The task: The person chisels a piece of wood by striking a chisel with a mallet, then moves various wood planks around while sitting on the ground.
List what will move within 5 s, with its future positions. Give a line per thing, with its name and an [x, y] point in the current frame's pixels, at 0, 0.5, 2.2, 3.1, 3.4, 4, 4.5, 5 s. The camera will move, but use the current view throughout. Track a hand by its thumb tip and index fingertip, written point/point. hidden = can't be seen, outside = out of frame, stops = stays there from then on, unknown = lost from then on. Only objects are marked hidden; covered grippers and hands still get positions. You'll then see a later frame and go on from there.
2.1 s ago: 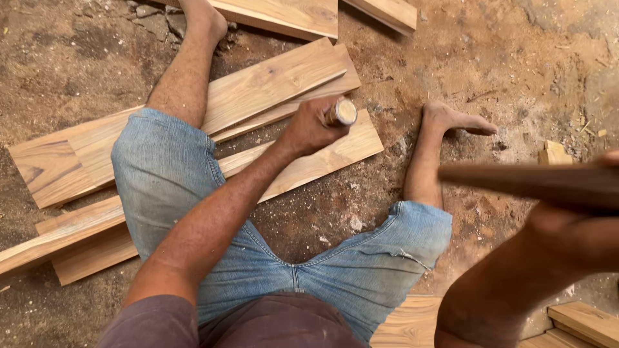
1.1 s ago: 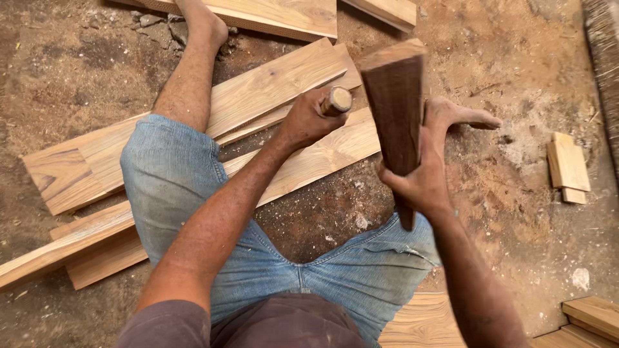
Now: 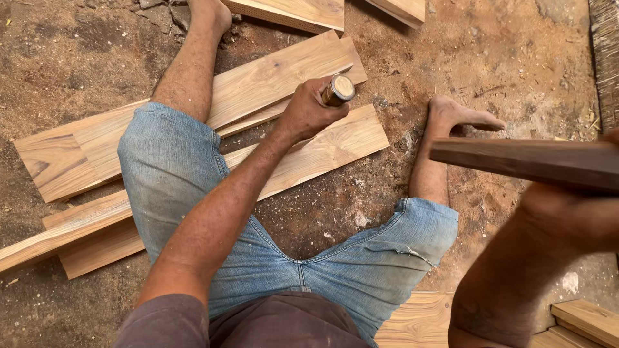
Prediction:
wood-handled chisel: [332, 95] [335, 116] [339, 115] [328, 111] [318, 99] [322, 100] [327, 111] [325, 116]
dark wooden mallet: [556, 164] [543, 178] hidden [492, 96] [550, 142] [413, 128] [508, 150] [556, 185]
left hand: [351, 117]/[350, 100] [350, 123]/[349, 106] [345, 123]/[348, 107] [341, 120]/[340, 104] [336, 118]/[337, 100] [338, 113]/[339, 96] [338, 124]/[340, 107] [338, 127]/[341, 110]
right hand: [534, 149]/outside [533, 173]/[592, 138] unknown

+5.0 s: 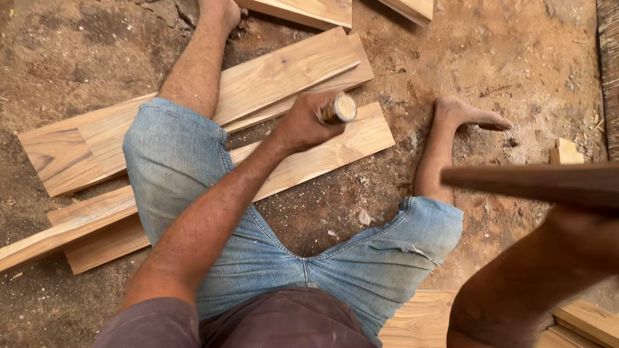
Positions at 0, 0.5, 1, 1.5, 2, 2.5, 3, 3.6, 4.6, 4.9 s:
wood-handled chisel: [332, 113] [310, 86] [322, 107] [322, 105] [291, 121] [294, 133] [339, 99] [346, 121] [339, 101] [353, 122]
dark wooden mallet: [566, 186] [453, 118] [379, 106] [354, 168] [338, 208] [329, 207] [379, 205] [563, 266] [545, 164] [579, 206]
left hand: [345, 124]/[347, 107] [334, 110]/[332, 91] [335, 120]/[338, 100] [339, 123]/[339, 107] [312, 133]/[339, 117] [316, 150]/[331, 134] [372, 113]/[359, 107] [370, 135]/[363, 125] [374, 117]/[369, 104] [370, 140]/[367, 122]
right hand: [553, 175]/outside [409, 177]/[447, 140] [393, 160]/[429, 119] unknown

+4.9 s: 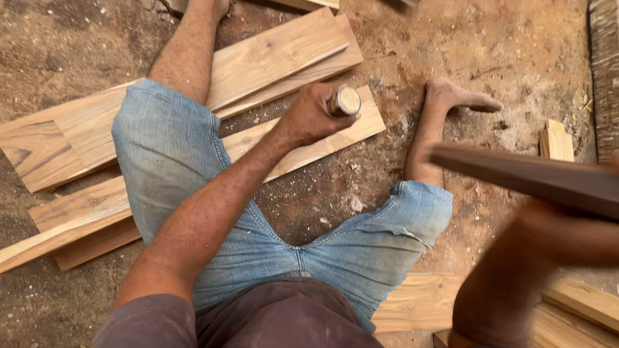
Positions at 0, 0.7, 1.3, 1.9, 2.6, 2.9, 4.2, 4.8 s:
wood-handled chisel: [338, 105] [333, 106] [330, 99] [338, 119] [331, 125] [330, 111] [327, 104] [319, 105]
dark wooden mallet: [556, 181] [552, 168] [566, 179] [578, 189] [561, 205] [460, 106] [548, 174] [551, 183]
left hand: [355, 123]/[352, 105] [354, 126]/[350, 108] [354, 118]/[350, 98] [354, 120]/[350, 102] [348, 127]/[345, 105] [346, 124]/[340, 108] [347, 127]/[343, 108] [339, 123]/[336, 98]
right hand: [508, 164]/[583, 139] [530, 157]/[618, 139] unknown

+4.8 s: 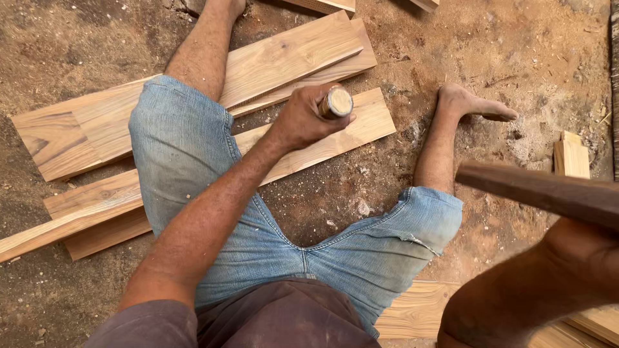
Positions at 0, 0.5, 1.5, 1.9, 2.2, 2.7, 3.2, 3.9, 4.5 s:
wood-handled chisel: [330, 106] [321, 96] [322, 105] [306, 83] [315, 101] [322, 117] [319, 95] [300, 97] [311, 106]
dark wooden mallet: [566, 194] [555, 192] [574, 178] [477, 113] [552, 168] [544, 196] [422, 114] [448, 116] [380, 116]
left hand: [349, 125]/[347, 100] [350, 119]/[347, 101] [343, 126]/[339, 111] [338, 105]/[331, 90] [339, 125]/[335, 107] [341, 127]/[337, 109] [343, 110]/[337, 90] [330, 112]/[322, 104] [331, 118]/[326, 105]
right hand: [535, 182]/outside [506, 200]/[563, 184] [567, 177]/outside [417, 174]/[448, 148] [518, 158]/outside [523, 193]/[582, 163] [398, 168]/[429, 134] [400, 173]/[439, 138] [376, 170]/[403, 127]

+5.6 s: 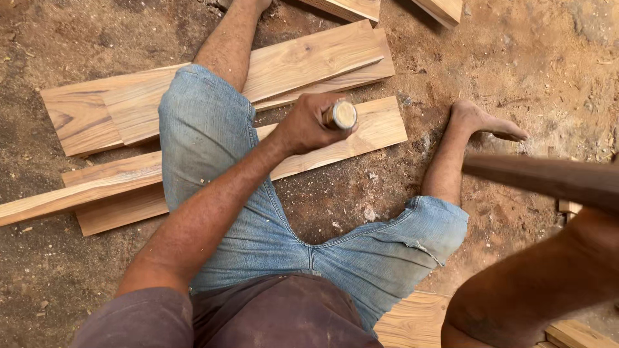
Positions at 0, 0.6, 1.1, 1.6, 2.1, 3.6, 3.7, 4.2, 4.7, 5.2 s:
wood-handled chisel: [335, 117] [334, 123] [311, 92] [315, 117] [319, 113] [360, 84] [359, 92] [364, 103] [365, 108] [367, 110]
dark wooden mallet: [566, 178] [559, 206] [428, 130] [359, 117] [570, 181] [425, 197] [465, 187] [544, 275] [531, 197] [582, 218]
left hand: [352, 134]/[347, 120] [349, 130]/[349, 113] [339, 111]/[332, 102] [340, 126]/[337, 109] [338, 132]/[333, 114] [383, 97]/[370, 92] [385, 104]/[377, 91] [383, 117]/[381, 104] stops
right hand: [529, 168]/[597, 141] [548, 188]/[594, 164] [400, 190]/[447, 148] [382, 170]/[415, 126] [534, 186]/[599, 159] [401, 218]/[403, 202] [434, 211]/[436, 194] [569, 306]/outside [506, 194]/[580, 164] [574, 226]/outside

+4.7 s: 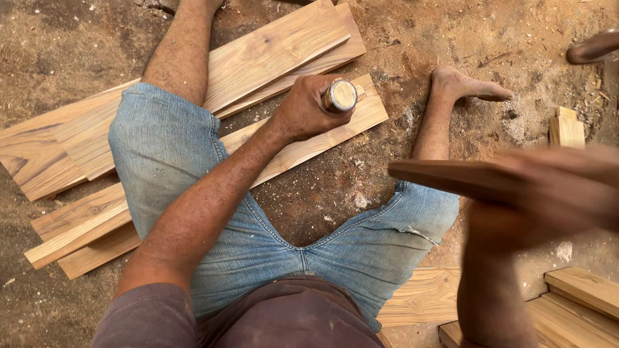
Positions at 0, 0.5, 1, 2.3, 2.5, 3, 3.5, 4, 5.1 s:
wood-handled chisel: [335, 99] [338, 101] [318, 77] [315, 79] [335, 97] [315, 85] [315, 81] [329, 94] [271, 104]
dark wooden mallet: [513, 184] [568, 196] [543, 174] [529, 140] [556, 165] [541, 171] [403, 115] [531, 105] [323, 197]
left hand: [353, 113]/[350, 96] [355, 110]/[352, 92] [348, 100]/[348, 81] [345, 100]/[341, 84] [351, 109]/[347, 82] [341, 105]/[334, 87] [336, 95]/[331, 74] [345, 109]/[342, 90] [303, 125]/[312, 99]
right hand: [486, 184]/[561, 142] [559, 207]/[618, 171] [481, 181]/[507, 166] [465, 172]/[497, 147] [531, 162]/[584, 130] [508, 174]/[571, 139] [385, 168]/[420, 122] [432, 144]/[500, 94] [315, 208]/[314, 205]

